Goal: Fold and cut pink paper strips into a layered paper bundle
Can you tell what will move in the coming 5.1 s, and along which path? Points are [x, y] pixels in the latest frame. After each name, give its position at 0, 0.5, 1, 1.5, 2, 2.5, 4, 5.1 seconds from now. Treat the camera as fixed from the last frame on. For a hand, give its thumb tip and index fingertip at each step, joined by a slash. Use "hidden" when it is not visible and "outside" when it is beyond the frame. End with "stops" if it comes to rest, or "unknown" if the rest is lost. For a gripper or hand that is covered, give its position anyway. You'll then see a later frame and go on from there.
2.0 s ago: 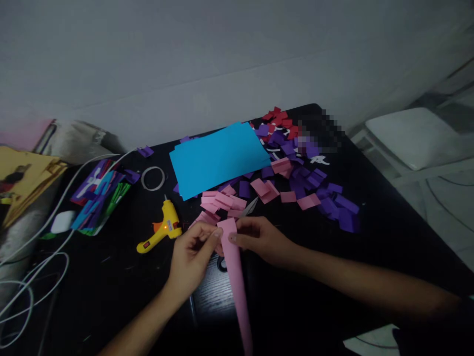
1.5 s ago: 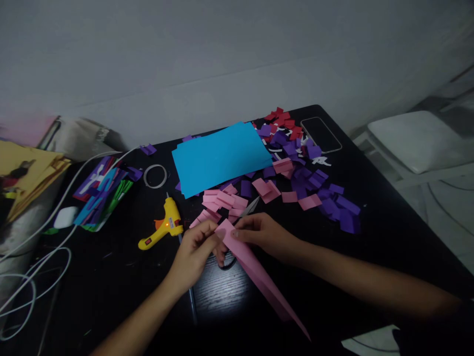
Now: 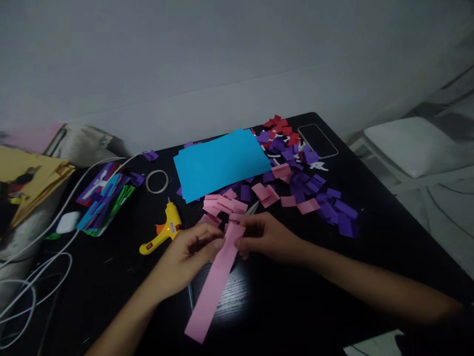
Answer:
long pink paper strip: [217, 279] [223, 286] [222, 286] [219, 293] [214, 295] stops
left hand: [221, 242]/[224, 248] [230, 239]/[228, 249] [227, 238]/[224, 250] [228, 239]/[224, 252] stops
right hand: [234, 245]/[238, 245] [233, 250]/[242, 255] [233, 247]/[240, 252] [232, 251]/[232, 243] stops

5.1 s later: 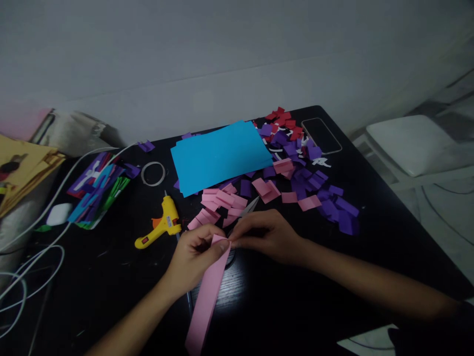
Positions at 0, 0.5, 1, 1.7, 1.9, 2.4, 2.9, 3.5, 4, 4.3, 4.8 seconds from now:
long pink paper strip: [209, 292] [209, 292] [209, 291] [213, 290] [214, 290] [215, 285] [219, 291] [222, 277] [220, 258] [214, 263] [230, 277]
left hand: [228, 238]/[225, 248] [228, 239]/[225, 248] [228, 238]/[225, 247] [225, 232]/[225, 245] [223, 229]/[223, 242] [225, 229]/[220, 245] [235, 237]/[231, 252] [232, 236]/[220, 253] [225, 238]/[215, 254] [219, 248]/[211, 263] [218, 277]/[222, 275]
right hand: [231, 247]/[230, 242] [230, 248]/[230, 244] [231, 248]/[229, 240] [232, 241]/[237, 244] [233, 238]/[238, 242] [235, 236]/[239, 238] [232, 233]/[238, 239] [237, 217]/[242, 226] [244, 201]/[250, 211] [240, 205]/[243, 211] [250, 257]/[247, 259]

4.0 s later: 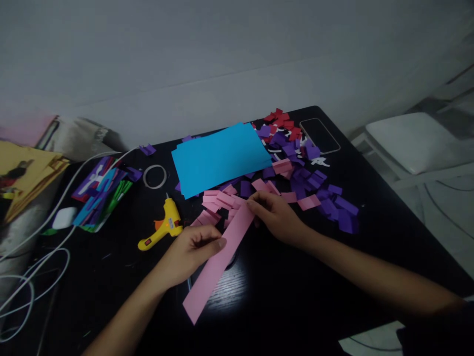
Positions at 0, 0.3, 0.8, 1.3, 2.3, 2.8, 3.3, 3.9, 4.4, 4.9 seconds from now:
long pink paper strip: [221, 258] [215, 263] [232, 277] [254, 331] [254, 355] [255, 355] [254, 354] [256, 351] [260, 354] [260, 351]
left hand: [226, 238]/[216, 255] [221, 248]/[212, 263] [220, 277]/[224, 275] [233, 335]/[244, 331] outside outside outside outside outside outside
right hand: [244, 202]/[250, 211] [240, 206]/[243, 212] [251, 257]/[248, 259] [278, 323]/[269, 322] outside outside outside outside [305, 347]/[302, 346] [304, 347]/[303, 345]

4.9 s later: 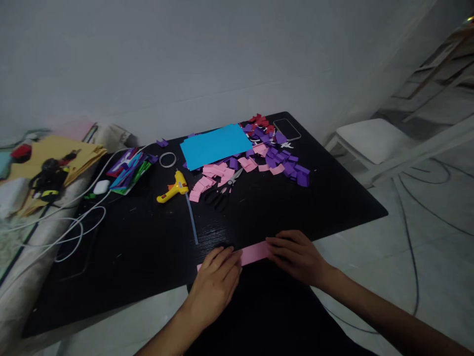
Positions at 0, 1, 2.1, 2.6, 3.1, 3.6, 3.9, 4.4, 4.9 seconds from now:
left hand: [239, 269]/[245, 267] [237, 269]/[243, 269] [228, 271]/[233, 271] [220, 274]/[227, 273] [217, 274]/[223, 274] [216, 274]/[221, 274] [213, 275]/[220, 275] [200, 281]/[206, 279] [214, 272]/[223, 258]
right hand: [271, 254]/[270, 250] [255, 261]/[246, 261] [253, 261]/[247, 261] [252, 261]/[247, 262] [245, 267]/[237, 268] [263, 258]/[255, 252] [276, 252]/[268, 247] [271, 250]/[266, 246] [232, 267]/[222, 261]

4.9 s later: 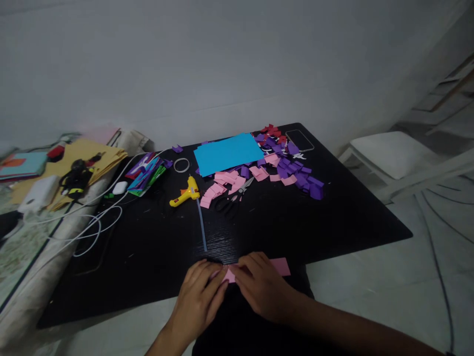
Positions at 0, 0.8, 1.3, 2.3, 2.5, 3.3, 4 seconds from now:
long pink paper strip: [244, 271] [247, 253] [252, 252] [249, 251] [250, 251] [255, 248] [249, 252]
left hand: [221, 281]/[231, 268] [231, 262]/[237, 248] [231, 262]/[236, 248] [231, 262]/[237, 251] [231, 262]/[238, 251] [255, 240]/[251, 251] [239, 246]/[233, 262]
right hand: [240, 278]/[230, 270] [266, 253]/[254, 244] [283, 240]/[279, 237] [273, 234]/[277, 242] [284, 231]/[289, 239] [263, 241]/[269, 247] [264, 242]/[267, 246]

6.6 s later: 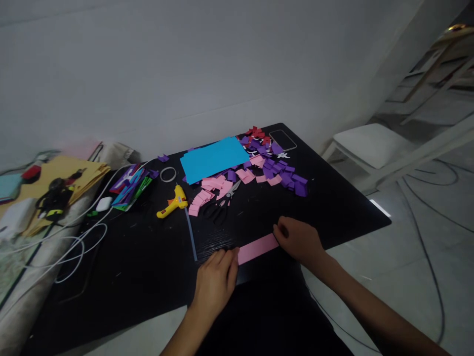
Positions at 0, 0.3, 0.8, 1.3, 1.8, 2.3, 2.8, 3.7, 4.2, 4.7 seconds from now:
left hand: [234, 257]/[240, 251] [234, 258]/[240, 249] [234, 258]/[240, 250] [234, 259]/[243, 250] [233, 258]/[240, 256] [233, 258]/[240, 256] [232, 259]/[239, 257] [233, 257]/[238, 256] [244, 245]/[242, 253] [211, 257]/[211, 269]
right hand: [276, 226]/[282, 234] [273, 222]/[277, 231] [272, 222]/[279, 232] [258, 234]/[264, 242] [249, 243]/[255, 250] [271, 233]/[275, 239] [253, 240]/[258, 245] [276, 231]/[279, 235] [257, 245]/[259, 250] [256, 246]/[258, 249]

